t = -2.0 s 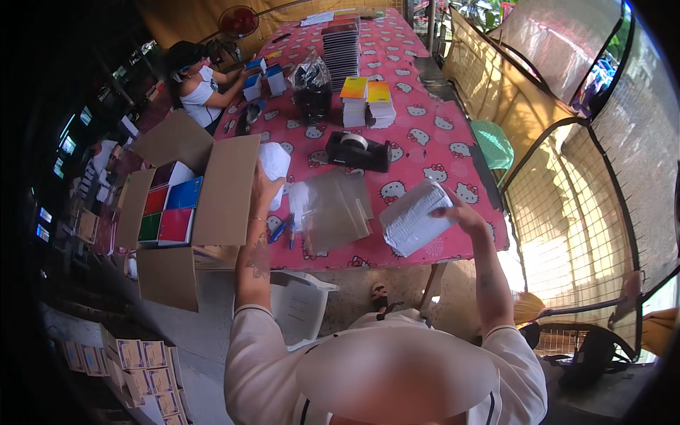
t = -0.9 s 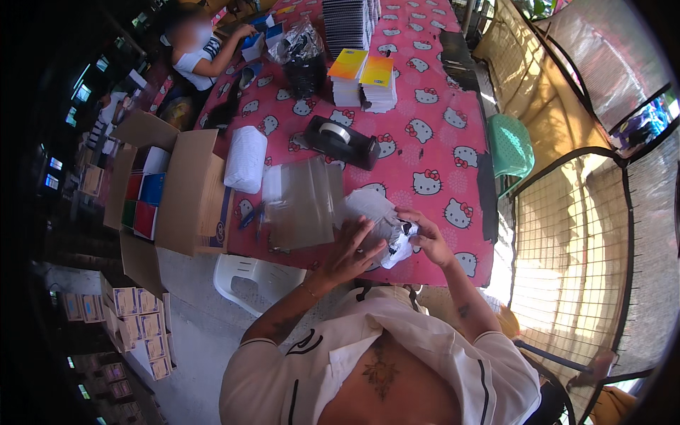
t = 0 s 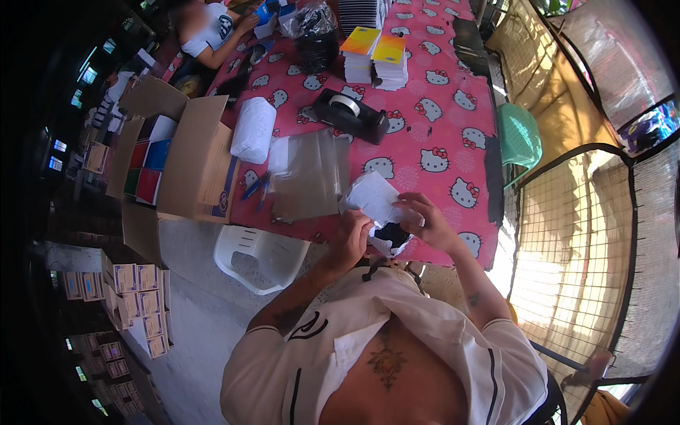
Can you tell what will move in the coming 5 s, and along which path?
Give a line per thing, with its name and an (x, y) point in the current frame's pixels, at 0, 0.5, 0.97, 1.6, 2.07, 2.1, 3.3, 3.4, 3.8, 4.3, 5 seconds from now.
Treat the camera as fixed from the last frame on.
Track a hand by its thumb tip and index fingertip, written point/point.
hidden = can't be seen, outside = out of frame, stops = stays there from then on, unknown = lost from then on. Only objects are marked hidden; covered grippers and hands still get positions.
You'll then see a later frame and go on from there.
white package of black spiral coils: (380, 212) (375, 212) (378, 214) (378, 212) (380, 215) (380, 213) (378, 208) (379, 207) (387, 203) (395, 196) (390, 190)
left hand: (371, 224)/(369, 220) (330, 191)/(330, 186) (387, 229)/(386, 220) (385, 219)/(379, 213) (364, 214)/(362, 204) (360, 210)/(357, 200) (361, 203)/(350, 192) (368, 210)/(357, 204) (371, 230)/(361, 229) (370, 224)/(363, 211) (383, 180)/(366, 167)
right hand: (401, 230)/(395, 204) (378, 227)/(369, 194) (399, 227)/(394, 200) (404, 202)/(407, 200) (390, 212)/(386, 190) (391, 211)/(387, 189) (391, 239)/(369, 189) (402, 233)/(370, 190) (422, 221)/(394, 182) (407, 210)/(436, 196) (392, 198)/(418, 178)

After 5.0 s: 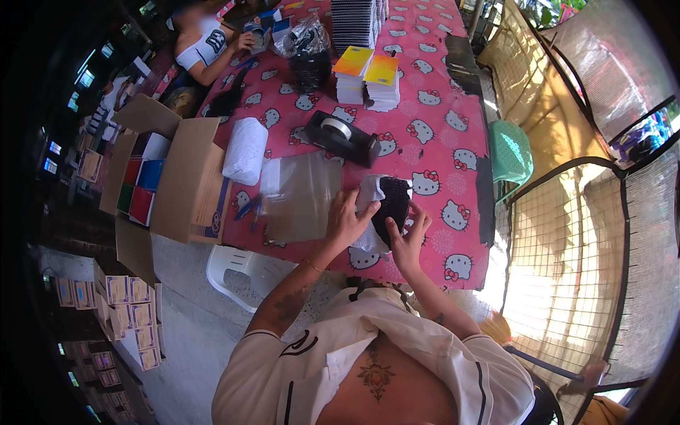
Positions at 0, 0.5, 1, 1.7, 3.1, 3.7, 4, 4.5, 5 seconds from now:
bunch of black spiral coils: hidden hidden hidden (396, 202) (397, 202) (434, 204) (432, 200) (418, 177) (420, 178)
left hand: (376, 203)/(359, 190) (367, 199)/(362, 202) (365, 194)/(355, 194) (379, 210)/(360, 197) stops
right hand: (385, 221)/(411, 201) (389, 203)/(410, 192) (376, 205)/(404, 188) (390, 204)/(409, 185) (391, 209)/(407, 181) (434, 198)/(427, 189) (429, 191)/(425, 185) (404, 175)/(429, 148) (419, 170)/(441, 151)

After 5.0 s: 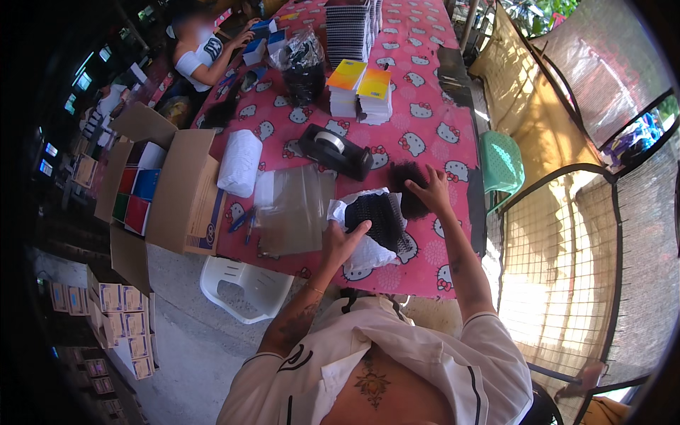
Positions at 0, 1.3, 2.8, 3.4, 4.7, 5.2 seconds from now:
white package of black spiral coils: (369, 227) (365, 227) (365, 227) (361, 228) (274, 188) (279, 192)
left hand: (368, 223)/(347, 213) (366, 224)/(342, 216) (365, 222)/(344, 222) (358, 223)/(342, 218) (269, 202)/(282, 205) (426, 323)/(445, 300)
right hand: (408, 182)/(429, 164) (417, 189)/(417, 180) (388, 216)/(383, 208) (406, 187)/(418, 170) (304, 211)/(307, 195) (452, 304)/(438, 303)

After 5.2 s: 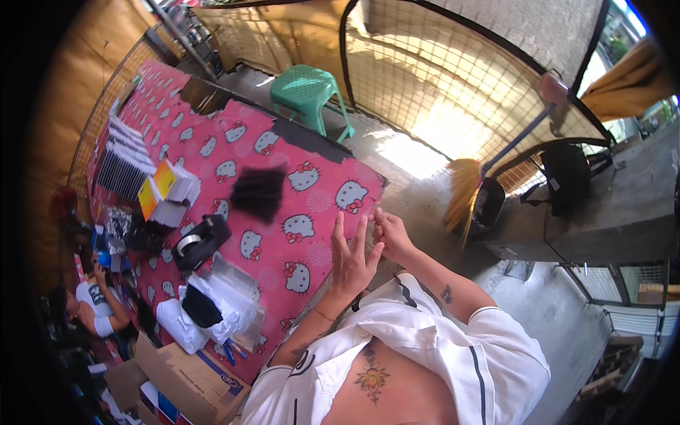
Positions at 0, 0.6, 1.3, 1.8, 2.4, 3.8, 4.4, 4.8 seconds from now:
bunch of black spiral coils: (258, 193) (258, 193) (258, 193) (257, 201) (244, 204) (244, 204) (237, 199) (232, 181)
blue-handled pliers: (231, 350) (231, 350) (231, 350) hidden hidden (241, 176) (245, 142) (245, 142)
left hand: (377, 245)/(359, 217) (376, 193)/(358, 178) (252, 192)/(236, 207) (272, 168)/(252, 177) (226, 226)/(214, 242) (263, 171)/(259, 174) (239, 182)/(226, 204) (236, 185)/(227, 190)
right hand: (381, 207)/(372, 220) (463, 178)/(468, 176) (377, 125)/(376, 125) (331, 97)/(340, 109) (305, 105)/(309, 117) (196, 109)/(193, 112) (209, 203)/(206, 209) (217, 192)/(214, 200)

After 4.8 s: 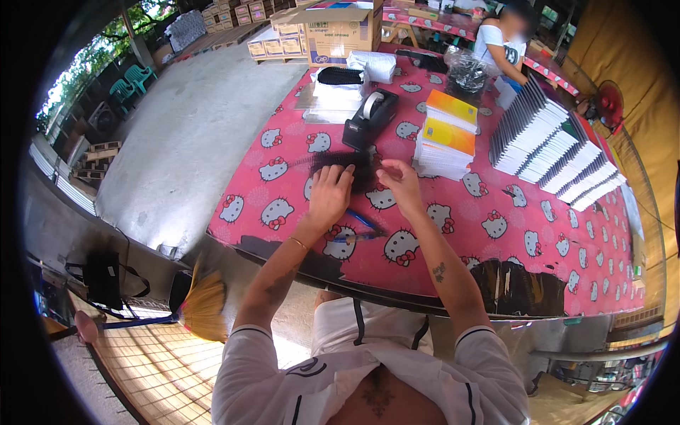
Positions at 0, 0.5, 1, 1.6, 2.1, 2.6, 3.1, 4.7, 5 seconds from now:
blue-handled pliers: (361, 225) (361, 225) (361, 225) (361, 225) (361, 225) (361, 225) (361, 225) (428, 241) (426, 241)
single black spiral coil: hidden hidden (380, 184) (384, 190) (384, 186) (381, 179) (388, 195) (427, 191) (426, 191)
left hand: (350, 180)/(353, 167) (356, 176)/(355, 164) (370, 183)/(369, 176) (383, 195)/(380, 189) (382, 193)/(377, 184) (374, 196)/(377, 191) (393, 210)/(402, 210) (421, 226)/(435, 233) (423, 225)/(429, 232)
right hand: (381, 171)/(383, 163) (388, 177)/(391, 169) (401, 174)/(407, 163) (394, 183)/(393, 173) (394, 191)/(393, 177) (388, 176)/(393, 158) (404, 206)/(401, 183) (449, 204)/(436, 193) (448, 205)/(435, 197)

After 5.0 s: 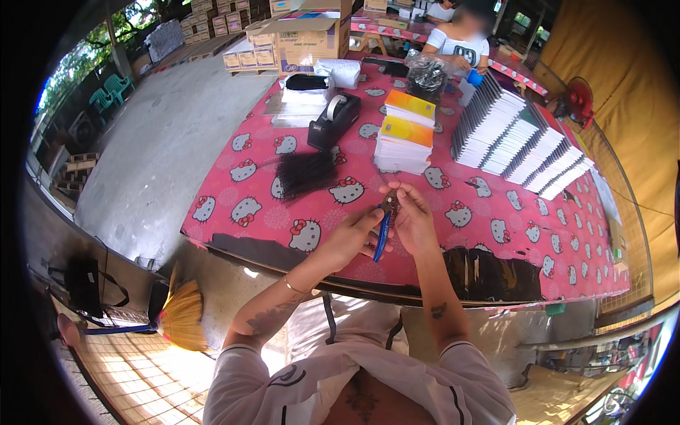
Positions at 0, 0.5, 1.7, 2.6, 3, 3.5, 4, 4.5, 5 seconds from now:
blue-handled pliers: (384, 225) (383, 227) (328, 218) stops
left hand: (380, 209)/(388, 219) (387, 212)/(389, 222) (191, 239)/(187, 228) (408, 36)/(409, 26) (444, 44)/(446, 42) (431, 46)/(435, 42) (397, 250)/(399, 230) (384, 270)/(389, 258) (392, 281)/(394, 264)
right hand: (404, 191)/(391, 184) (403, 188)/(389, 186) (391, 223)/(374, 222) (422, 243)/(412, 239) (427, 244)/(418, 235) (423, 244)/(411, 236) (436, 241)/(430, 230) (421, 358)/(415, 363) (404, 329)/(399, 334)

